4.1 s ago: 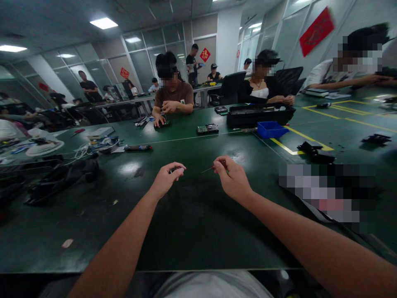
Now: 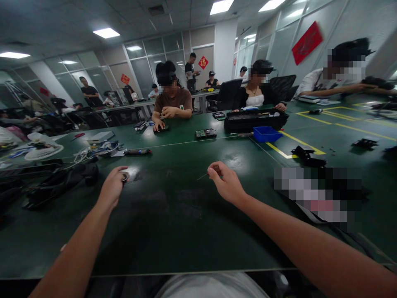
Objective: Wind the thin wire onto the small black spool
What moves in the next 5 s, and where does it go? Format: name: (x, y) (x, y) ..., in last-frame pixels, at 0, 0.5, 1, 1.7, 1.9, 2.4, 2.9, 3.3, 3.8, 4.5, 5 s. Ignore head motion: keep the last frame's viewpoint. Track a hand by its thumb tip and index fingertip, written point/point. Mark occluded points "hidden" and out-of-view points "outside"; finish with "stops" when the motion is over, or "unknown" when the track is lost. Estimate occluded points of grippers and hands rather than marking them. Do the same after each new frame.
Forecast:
small black cylindrical spool with silver rim: (124, 176) (193, 173) (196, 178) stops
left hand: (126, 176)/(128, 168) (195, 178)/(197, 169) (198, 183)/(202, 172) stops
right hand: (210, 169)/(209, 171) (216, 165)/(215, 168) (217, 166)/(214, 166) (217, 164)/(215, 165) (214, 166)/(213, 166) (211, 168)/(211, 169) (215, 166)/(210, 164) (215, 165)/(209, 165) (215, 165)/(211, 166) (215, 162)/(213, 165) (218, 159)/(216, 164)

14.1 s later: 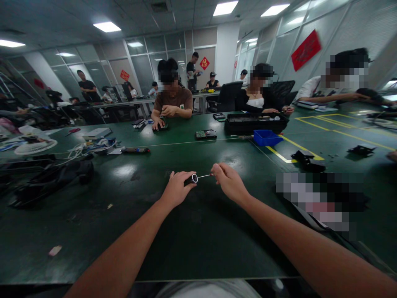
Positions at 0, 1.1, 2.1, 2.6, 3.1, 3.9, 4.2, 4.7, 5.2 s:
right hand: (214, 166)/(211, 172) (219, 161)/(218, 166) (214, 166)/(211, 170) (216, 164)/(215, 167) (218, 162)/(216, 167) (214, 166)/(212, 171) (215, 167)/(211, 172) (219, 162)/(219, 167) (216, 164)/(214, 168)

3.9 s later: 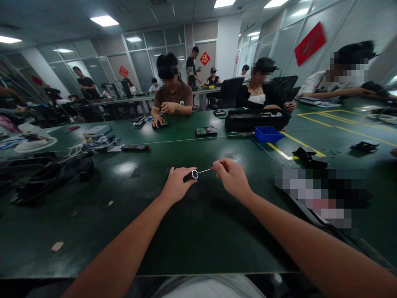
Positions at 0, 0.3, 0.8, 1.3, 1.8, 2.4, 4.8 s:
thin precision screwdriver: (212, 169) (211, 170) (214, 168) (212, 167) (216, 165) (218, 161) (213, 166)
left hand: (195, 180)/(197, 169) (194, 180)/(197, 170) (190, 177)/(193, 167) (191, 178)/(196, 168) (192, 177)/(192, 167) (209, 184)/(211, 179) unknown
right hand: (214, 163)/(213, 168) (216, 163)/(211, 169) (219, 159)/(219, 164) (216, 161)/(215, 165) (222, 158)/(219, 163) (221, 158)/(219, 158) (216, 162)/(214, 163)

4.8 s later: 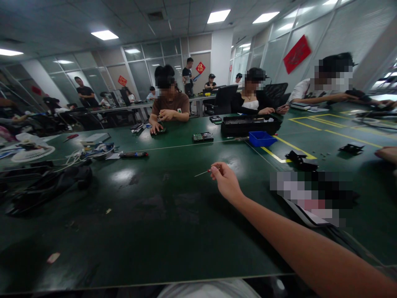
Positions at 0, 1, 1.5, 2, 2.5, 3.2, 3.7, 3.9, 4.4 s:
thin precision screwdriver: (209, 171) (208, 171) (214, 179) (209, 173) (206, 176) (209, 178) (207, 177) (208, 174) (209, 173)
right hand: (212, 167)/(210, 168) (210, 168)/(209, 169) (215, 162)/(217, 169) (214, 166)/(212, 169) (206, 173)/(213, 178) (210, 169)/(209, 177) (211, 171)/(209, 169) (212, 167)/(209, 170) (215, 164)/(212, 168)

